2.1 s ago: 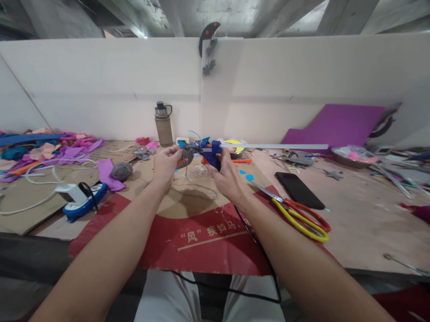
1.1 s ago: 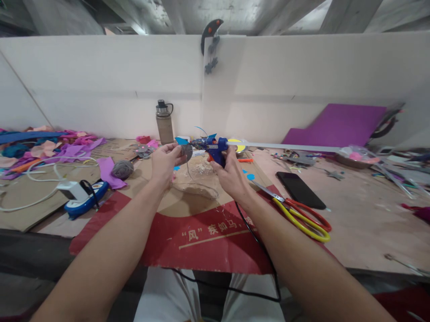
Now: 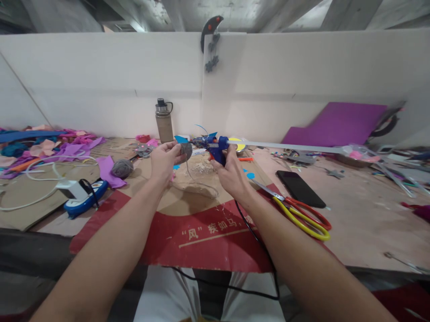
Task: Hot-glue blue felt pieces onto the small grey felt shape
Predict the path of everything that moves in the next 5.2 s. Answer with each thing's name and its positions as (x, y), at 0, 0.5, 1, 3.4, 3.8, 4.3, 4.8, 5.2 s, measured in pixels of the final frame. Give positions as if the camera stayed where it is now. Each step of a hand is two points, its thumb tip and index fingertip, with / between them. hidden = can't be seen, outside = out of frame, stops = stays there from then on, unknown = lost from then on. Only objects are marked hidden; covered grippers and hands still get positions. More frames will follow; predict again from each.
blue hot glue gun: (218, 148) (216, 148) (214, 149) hidden (230, 170) hidden hidden hidden
grey crescent shape with blue felt tip: (185, 150) (186, 151) (187, 151) (187, 148) (196, 152) (200, 154) stops
left hand: (182, 143)/(181, 145) (183, 144)/(182, 146) (185, 145)/(183, 146) (185, 146)/(182, 146) (193, 151)/(193, 149) (199, 152)/(194, 152) stops

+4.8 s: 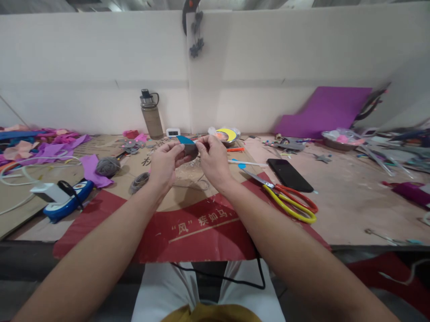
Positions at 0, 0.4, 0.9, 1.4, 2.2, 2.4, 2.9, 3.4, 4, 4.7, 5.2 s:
left hand: (185, 146)/(180, 146) (185, 145)/(181, 146) (186, 145)/(181, 147) (190, 147)/(184, 144) (191, 147)/(189, 148) (189, 149)/(188, 150) (187, 149)/(185, 149) (188, 149)/(185, 151) (187, 148)/(186, 147) (194, 146)/(185, 148) (193, 146)/(190, 147)
right hand: (199, 142)/(198, 146) (198, 142)/(197, 144) (197, 142)/(195, 145) (199, 142)/(197, 146) (194, 146)/(193, 151) (194, 147)/(193, 151) (191, 147)/(192, 152) (189, 149)/(190, 152) (191, 147)/(194, 150) (193, 147)/(198, 149) (192, 147)/(198, 150)

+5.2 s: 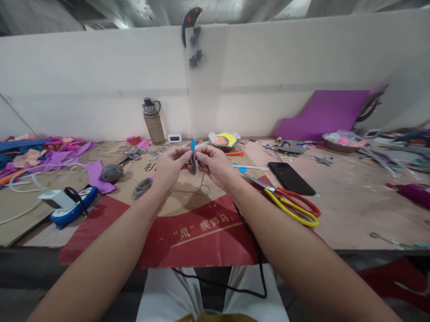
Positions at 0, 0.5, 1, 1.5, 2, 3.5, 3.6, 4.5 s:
blue hot glue gun: hidden hidden hidden hidden hidden hidden (215, 165) (202, 147)
grey crescent shape with blue felt tip: (193, 159) (196, 161) (194, 163) (193, 163) (189, 165) (168, 151) (168, 152) (171, 150)
left hand: (194, 151)/(191, 152) (193, 154)/(194, 152) (190, 152)/(191, 151) (190, 151)/(191, 151) (185, 149)/(185, 152) (166, 142)/(164, 144) (166, 142)/(166, 145) (168, 145)/(169, 146)

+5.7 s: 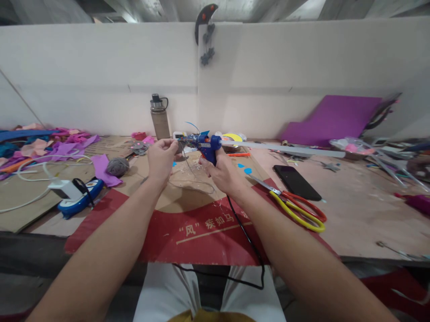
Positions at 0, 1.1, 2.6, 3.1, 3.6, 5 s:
blue hot glue gun: (210, 147) (211, 146) (223, 162) (247, 166) stops
grey crescent shape with blue felt tip: (179, 146) (178, 146) (183, 145) (190, 148) (196, 153) (201, 152)
left hand: (178, 140)/(179, 143) (177, 139)/(177, 142) (181, 139)/(179, 141) (188, 145)/(187, 144) (193, 146)/(191, 147) (197, 148)/(196, 145)
right hand: (202, 158)/(202, 152) (203, 157)/(203, 152) (218, 162)/(222, 163) (191, 153)/(194, 156) (209, 145)/(209, 149) (211, 147)/(210, 148)

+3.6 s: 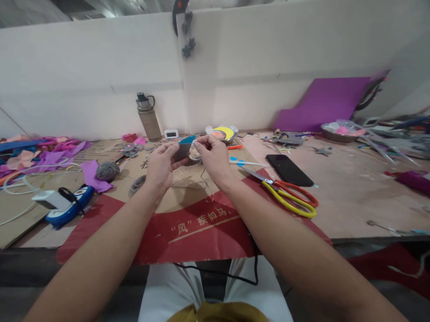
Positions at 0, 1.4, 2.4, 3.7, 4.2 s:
grey crescent shape with blue felt tip: (183, 151) (187, 150) (183, 157) (192, 159) (188, 154)
left hand: (179, 144)/(177, 146) (183, 146)/(183, 143) (181, 144)/(180, 145) (191, 151)/(192, 151) (185, 145)/(180, 149)

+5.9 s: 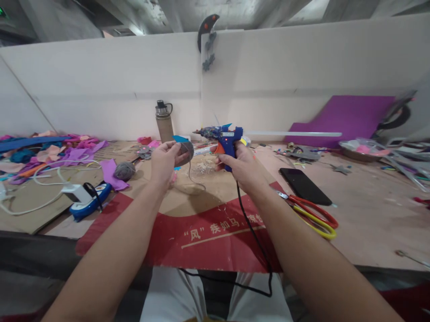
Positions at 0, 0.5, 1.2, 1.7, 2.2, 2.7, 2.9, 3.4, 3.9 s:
blue hot glue gun: (227, 140) (219, 145) (218, 146) (217, 146) (220, 146) stops
right hand: (219, 155)/(221, 145) (210, 159)/(209, 150) (210, 159)/(210, 148) (210, 160)/(207, 146) (212, 159)/(209, 149) (213, 157)/(211, 144) stops

